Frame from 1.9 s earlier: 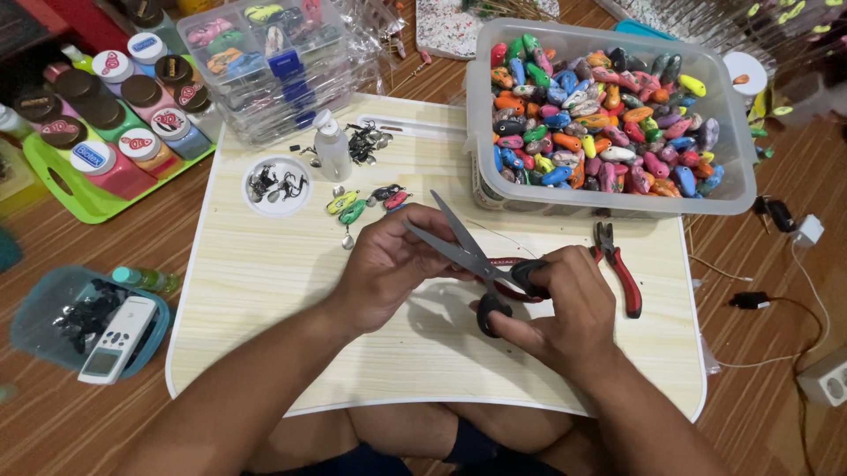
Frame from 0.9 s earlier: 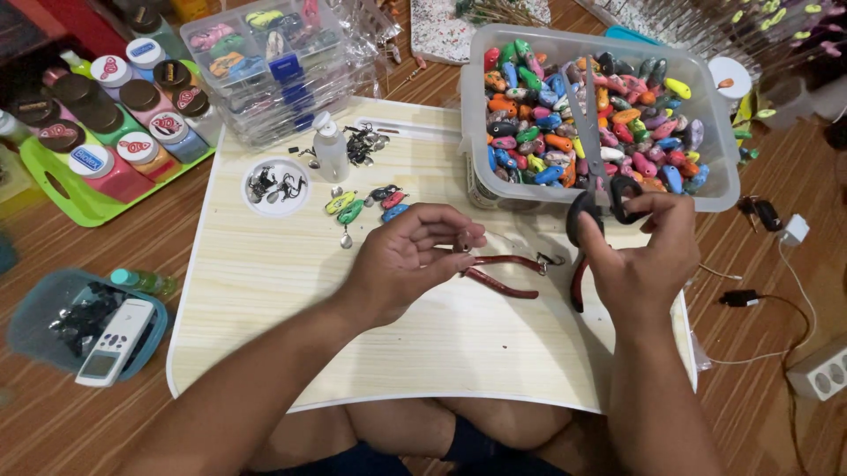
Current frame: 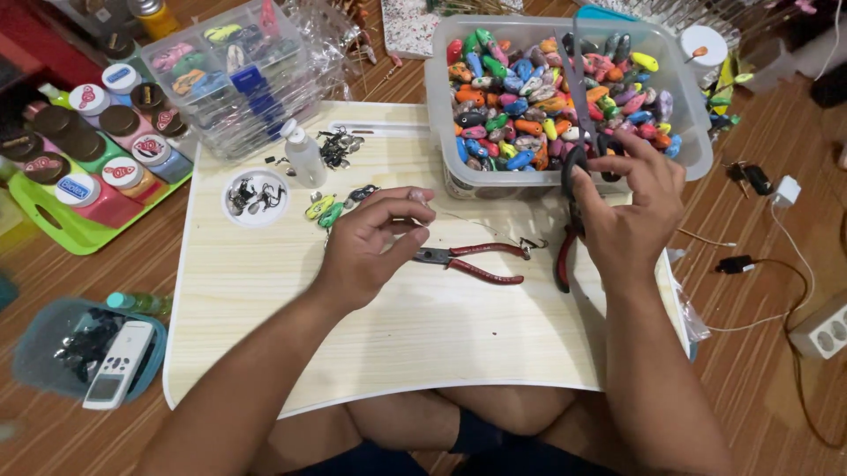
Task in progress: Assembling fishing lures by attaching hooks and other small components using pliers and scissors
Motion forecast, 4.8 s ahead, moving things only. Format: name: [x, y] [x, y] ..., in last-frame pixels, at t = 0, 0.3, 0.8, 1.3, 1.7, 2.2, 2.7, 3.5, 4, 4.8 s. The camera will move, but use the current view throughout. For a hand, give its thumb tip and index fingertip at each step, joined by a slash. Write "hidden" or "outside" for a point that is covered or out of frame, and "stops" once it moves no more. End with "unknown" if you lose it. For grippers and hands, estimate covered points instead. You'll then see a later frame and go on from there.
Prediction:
black-handled scissors: [586, 132] [552, 110] stops
brownish lure body: [417, 200] [420, 206] [378, 183] [391, 205] hidden hidden hidden [375, 211] [381, 221] hidden
fishing hook with wire and spinner: [528, 245] [528, 245] [528, 245] [520, 236] [498, 237] [463, 238] [434, 236] [412, 220] [416, 235] [455, 231]
left hand: [428, 230]/[431, 212] [427, 220]/[428, 186] [381, 190]/[380, 160] [383, 198]/[410, 183] [422, 224]/[440, 221] [461, 256]/[470, 261] [430, 223]/[435, 220] [407, 205]/[407, 203] [415, 218]/[411, 213] [442, 286]/[432, 286]
right hand: [575, 166]/[592, 165] [600, 150]/[608, 143] [553, 252]/[540, 236] [535, 249]/[532, 236] [514, 242]/[503, 215] [465, 245]/[475, 236] [431, 260]/[439, 228] [426, 242]/[438, 201] [442, 242]/[429, 207] [446, 238]/[424, 236]

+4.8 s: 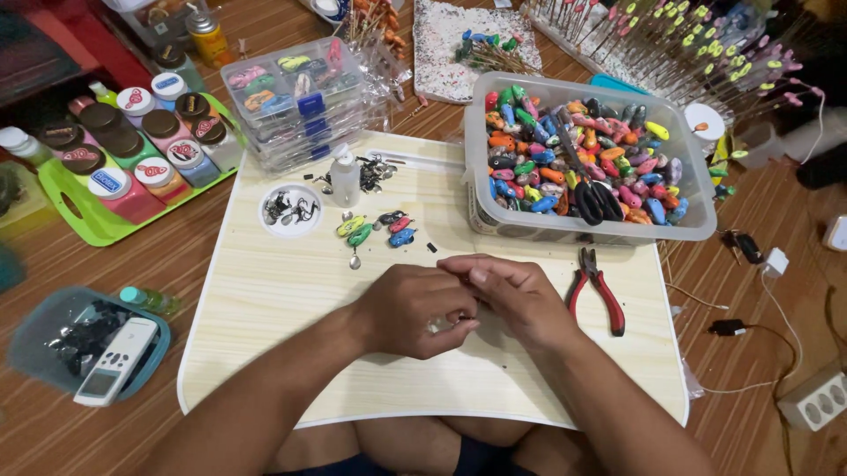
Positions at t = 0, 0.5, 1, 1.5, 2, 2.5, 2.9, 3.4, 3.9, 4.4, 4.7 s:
brownish lure body: hidden hidden [439, 231] [443, 232] [445, 239] [442, 243] [453, 254] stops
fishing hook with wire and spinner: [488, 269] [514, 269] [488, 260] [461, 250] [457, 263] [460, 270] [466, 272] [467, 273] hidden hidden hidden
left hand: [473, 319]/[464, 319] [425, 238]/[443, 231] [427, 219]/[435, 204] [423, 226]/[439, 204] [422, 229]/[443, 210] [420, 229]/[444, 211] [433, 242]/[457, 227] [435, 243]/[457, 230] [436, 247]/[458, 234] stops
right hand: [476, 275]/[453, 271] [535, 252]/[519, 225] [494, 246]/[485, 224] [467, 268]/[470, 248] [460, 275]/[462, 260] [460, 277]/[461, 261] [462, 277]/[466, 265] [467, 277]/[469, 265] stops

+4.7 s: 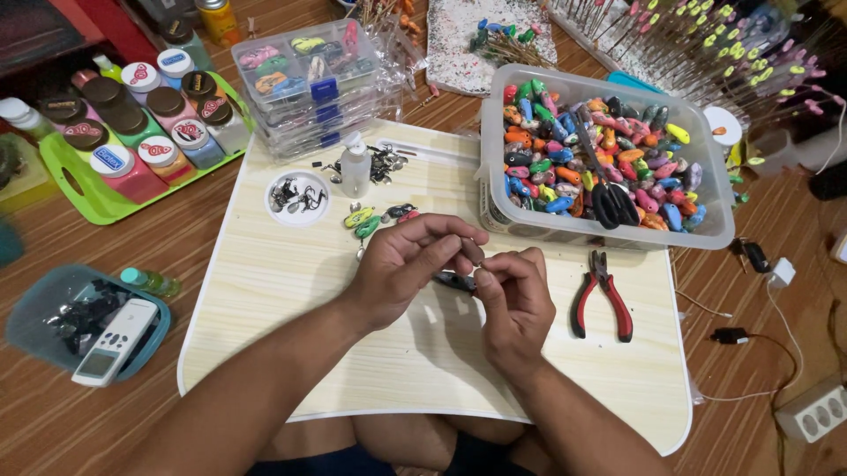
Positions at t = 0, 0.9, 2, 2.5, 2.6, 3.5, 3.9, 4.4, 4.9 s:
brownish lure body: [471, 251] [474, 257] [465, 267] [460, 248] [451, 242] [455, 252] [442, 229] [464, 263] [459, 262]
fishing hook with wire and spinner: hidden hidden hidden hidden [449, 271] [440, 314] [440, 299] [442, 276] [445, 268]
left hand: [453, 239]/[473, 229] [454, 247]/[474, 238] [453, 259]/[459, 254] [445, 233]/[467, 222] [434, 224]/[461, 213] [476, 265]/[457, 235] [448, 233]/[439, 212] [475, 259]/[481, 250] [469, 261]/[475, 249]
right hand: [484, 270]/[484, 262] [485, 273]/[485, 267] [457, 274]/[456, 271] [459, 272]/[462, 259] [454, 276]/[457, 262] [449, 280]/[448, 272] [441, 280]/[441, 273] [489, 261]/[493, 251] [552, 264]/[612, 243]

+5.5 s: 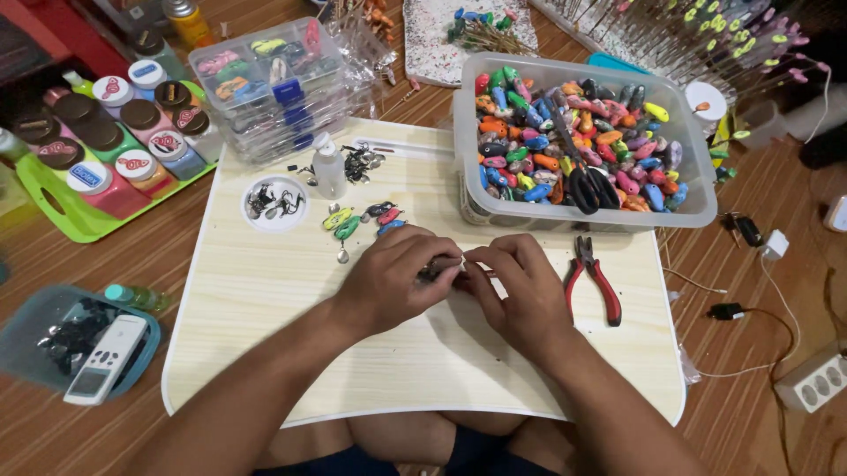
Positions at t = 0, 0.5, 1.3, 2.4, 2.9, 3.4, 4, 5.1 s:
brownish lure body: [443, 264] [440, 268] [438, 275] [448, 274] [470, 250] [475, 242] [475, 242] [473, 252]
fishing hook with wire and spinner: [429, 271] [421, 271] [419, 273] [429, 274] [453, 247] [452, 239] [455, 241] hidden
left hand: [456, 264]/[458, 251] [452, 275]/[456, 262] [452, 288]/[454, 279] [454, 279]/[459, 269] [440, 247]/[440, 228] [436, 235]/[446, 216] [453, 265]/[452, 217] [445, 251]/[454, 249]
right hand: [467, 263]/[466, 252] [479, 265]/[474, 266] [488, 271]/[490, 291] [472, 279]/[463, 263] [490, 256]/[489, 245] [494, 248]/[493, 241] [493, 250]/[493, 240] [489, 259]/[482, 244]

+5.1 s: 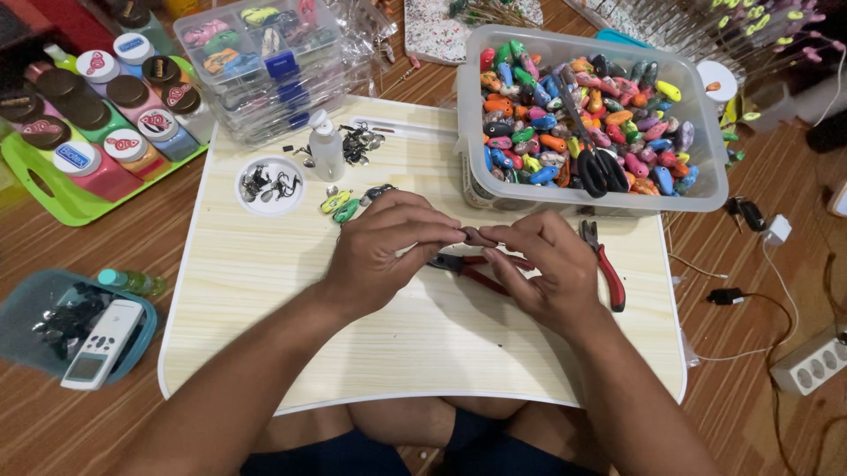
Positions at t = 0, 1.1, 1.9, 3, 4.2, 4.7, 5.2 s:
fishing hook with wire and spinner: hidden hidden [459, 248] [465, 258] [470, 267] [466, 264] [462, 264]
left hand: [448, 237]/[457, 235] [453, 247]/[463, 234] [454, 247]/[457, 240] [462, 266]/[459, 249] [465, 261]/[471, 249] [465, 257]/[470, 235] [468, 256]/[471, 228]
right hand: [493, 246]/[486, 230] [499, 243]/[491, 231] [504, 245]/[505, 236] [498, 240]/[497, 231] [504, 237]/[506, 236] [493, 246]/[492, 235] [491, 243]/[487, 238]

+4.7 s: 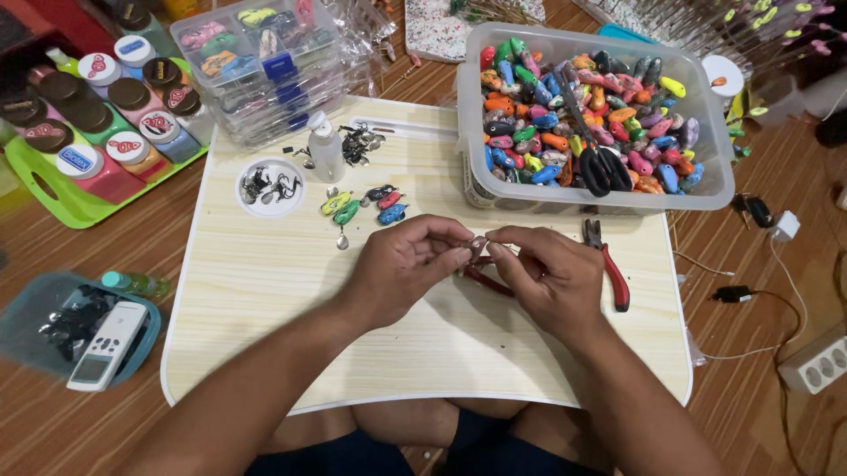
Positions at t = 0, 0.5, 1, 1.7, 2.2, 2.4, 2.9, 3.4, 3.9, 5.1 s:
brownish lure body: [476, 246] [473, 243] [467, 255] [464, 260] [467, 263] [467, 263] [459, 260] [459, 255] [458, 259] [464, 262]
fishing hook with wire and spinner: [467, 263] [463, 263] [457, 268] [453, 274] [459, 278] [458, 280] [446, 278] [448, 271] [453, 275] [462, 275]
left hand: [466, 257]/[471, 234] [470, 256]/[473, 227] [463, 254]/[469, 245] [459, 254]/[466, 247] [463, 260]/[469, 254] [463, 260]/[468, 254] [453, 255]/[460, 247] [454, 245]/[460, 236] [449, 258]/[467, 244] [446, 273]/[461, 252]
right hand: [494, 245]/[493, 234] [492, 242]/[488, 237] [487, 244]/[481, 248] [494, 251]/[486, 251] [490, 246]/[485, 248] [489, 245]/[483, 247] [477, 256]/[472, 248] [467, 285]/[466, 279] [462, 290]/[464, 284] [475, 289]/[474, 286]

